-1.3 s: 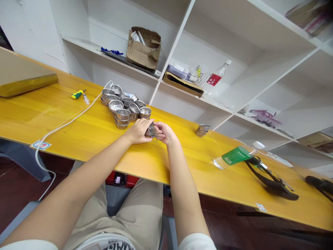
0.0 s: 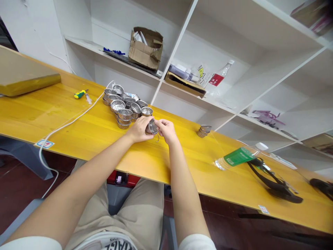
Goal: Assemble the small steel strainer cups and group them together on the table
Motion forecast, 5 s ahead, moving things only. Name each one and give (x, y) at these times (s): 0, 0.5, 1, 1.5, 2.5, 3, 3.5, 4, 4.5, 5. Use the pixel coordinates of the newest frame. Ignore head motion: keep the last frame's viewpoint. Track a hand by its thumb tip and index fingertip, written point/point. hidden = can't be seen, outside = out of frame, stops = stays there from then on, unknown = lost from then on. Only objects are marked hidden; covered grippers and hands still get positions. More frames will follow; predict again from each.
small steel strainer cup: (153, 126) (155, 123) (163, 130) stops
left hand: (152, 134)/(156, 119) (154, 131)/(154, 115) (153, 135)/(150, 123) (152, 134)/(150, 124) (152, 134)/(150, 124) (152, 133)/(152, 120) (152, 135)/(153, 121) (152, 136)/(154, 122) (152, 138)/(156, 123) (152, 139)/(157, 126)
right hand: (154, 120)/(159, 125) (155, 121)/(162, 123) (167, 129)/(170, 132) (158, 138)/(161, 136) (157, 127)/(158, 126) (160, 123)/(161, 124) (157, 120)/(158, 126) (157, 120)/(159, 126) (155, 125)/(158, 130) (153, 125)/(157, 131)

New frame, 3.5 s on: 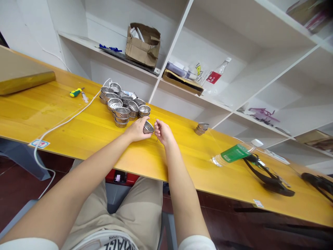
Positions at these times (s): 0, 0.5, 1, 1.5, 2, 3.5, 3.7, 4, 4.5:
small steel strainer cup: (148, 128) (148, 128) (149, 130) (151, 132) (151, 129) (164, 125) stops
left hand: (150, 133)/(151, 119) (150, 134)/(151, 120) (149, 137)/(154, 122) (150, 137)/(155, 124) (151, 135)/(154, 122) (150, 136)/(148, 123) stops
right hand: (155, 118)/(156, 124) (154, 118)/(156, 124) (152, 123)/(156, 128) (151, 123)/(155, 129) (152, 122)/(153, 127) (169, 124)/(169, 125) (172, 122)/(172, 124) (158, 130)/(161, 133) (153, 138)/(156, 136)

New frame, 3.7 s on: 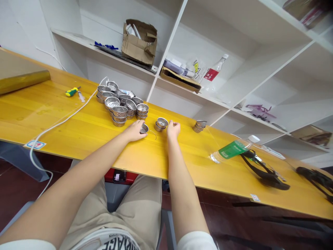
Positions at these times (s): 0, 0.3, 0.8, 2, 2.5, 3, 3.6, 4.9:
left hand: (146, 134)/(146, 123) (146, 134)/(145, 123) (146, 134)/(145, 123) (147, 134)/(146, 119) (146, 134)/(147, 119) (148, 135)/(148, 120) (149, 135)/(148, 121) (149, 137)/(153, 125)
right hand: (170, 120)/(170, 122) (156, 128)/(159, 131) (151, 137)/(155, 135) (153, 123)/(155, 123) (152, 120)/(153, 123) (153, 118)/(155, 122) (152, 120)/(155, 124) (150, 122)/(154, 127)

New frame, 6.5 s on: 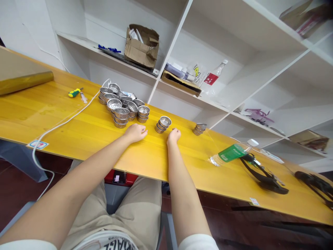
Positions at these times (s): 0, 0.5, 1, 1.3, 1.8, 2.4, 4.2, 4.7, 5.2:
small steel strainer cup: (162, 126) (162, 126) (162, 126) (162, 126) (163, 125) (165, 125) (197, 130) stops
small steel strainer cup: (165, 122) (165, 122) (165, 122) (165, 122) (165, 122) (167, 122) (199, 128) stops
small steel strainer cup: (144, 110) (144, 110) (144, 110) (144, 110) (144, 110) (144, 110) (144, 110) (143, 111) (155, 117)
small steel strainer cup: hidden hidden hidden hidden hidden hidden (142, 119) (141, 119) (147, 125)
small steel strainer cup: hidden hidden hidden hidden hidden hidden (142, 116) (142, 115) (152, 119)
right hand: (175, 129)/(172, 130) (174, 129)/(171, 130) (175, 126)/(172, 126) (167, 123)/(173, 122) (157, 129)/(166, 123) (159, 128)/(167, 124) (176, 127)/(177, 128) (139, 117)/(144, 113) (148, 120)/(153, 121)

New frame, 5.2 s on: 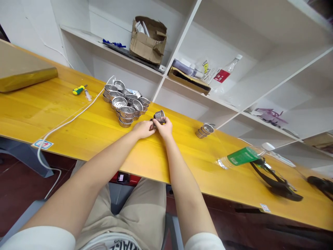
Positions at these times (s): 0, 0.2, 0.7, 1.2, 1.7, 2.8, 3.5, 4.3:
small steel strainer cup: (161, 116) (162, 115) (162, 120) (168, 115) (166, 114) (159, 114) (155, 118) (155, 123)
small steel strainer cup: (153, 124) (150, 120) (148, 117) stops
left hand: (155, 130)/(151, 130) (153, 128)/(151, 128) (152, 127)/(152, 122) (157, 126)/(153, 125) (159, 119)/(149, 122) (154, 110)/(153, 115) (152, 107)/(153, 119) (157, 109)/(157, 120)
right hand: (154, 119)/(159, 120) (156, 117)/(159, 119) (156, 121)/(161, 124) (163, 115)/(166, 120) (161, 114)/(164, 119) unknown

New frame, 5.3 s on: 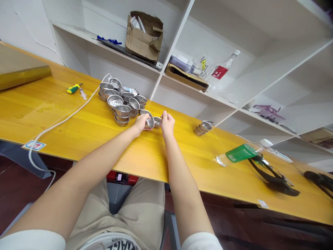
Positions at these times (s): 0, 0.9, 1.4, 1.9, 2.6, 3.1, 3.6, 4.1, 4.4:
small steel strainer cup: (149, 121) (153, 125) (154, 125) (154, 126) (152, 123) (151, 122) (151, 130) stops
small steel strainer cup: (157, 122) (157, 122) (157, 122) (157, 122) (157, 122) (157, 122) (157, 122) (159, 122) (156, 113)
left hand: (152, 116)/(151, 117) (154, 120)/(157, 122) (155, 122)/(157, 123) (155, 122)/(157, 122) (154, 114)/(156, 120) (154, 112)/(153, 117) (149, 128)/(147, 128) (149, 123)/(150, 122) (152, 124)/(155, 109)
right hand: (166, 108)/(163, 117) (165, 109)/(162, 116) (165, 110)/(163, 117) (163, 110)/(162, 117) (169, 109)/(164, 115) (165, 113)/(161, 116) (160, 130)/(164, 128) (157, 126)/(156, 127) (154, 118)/(153, 119)

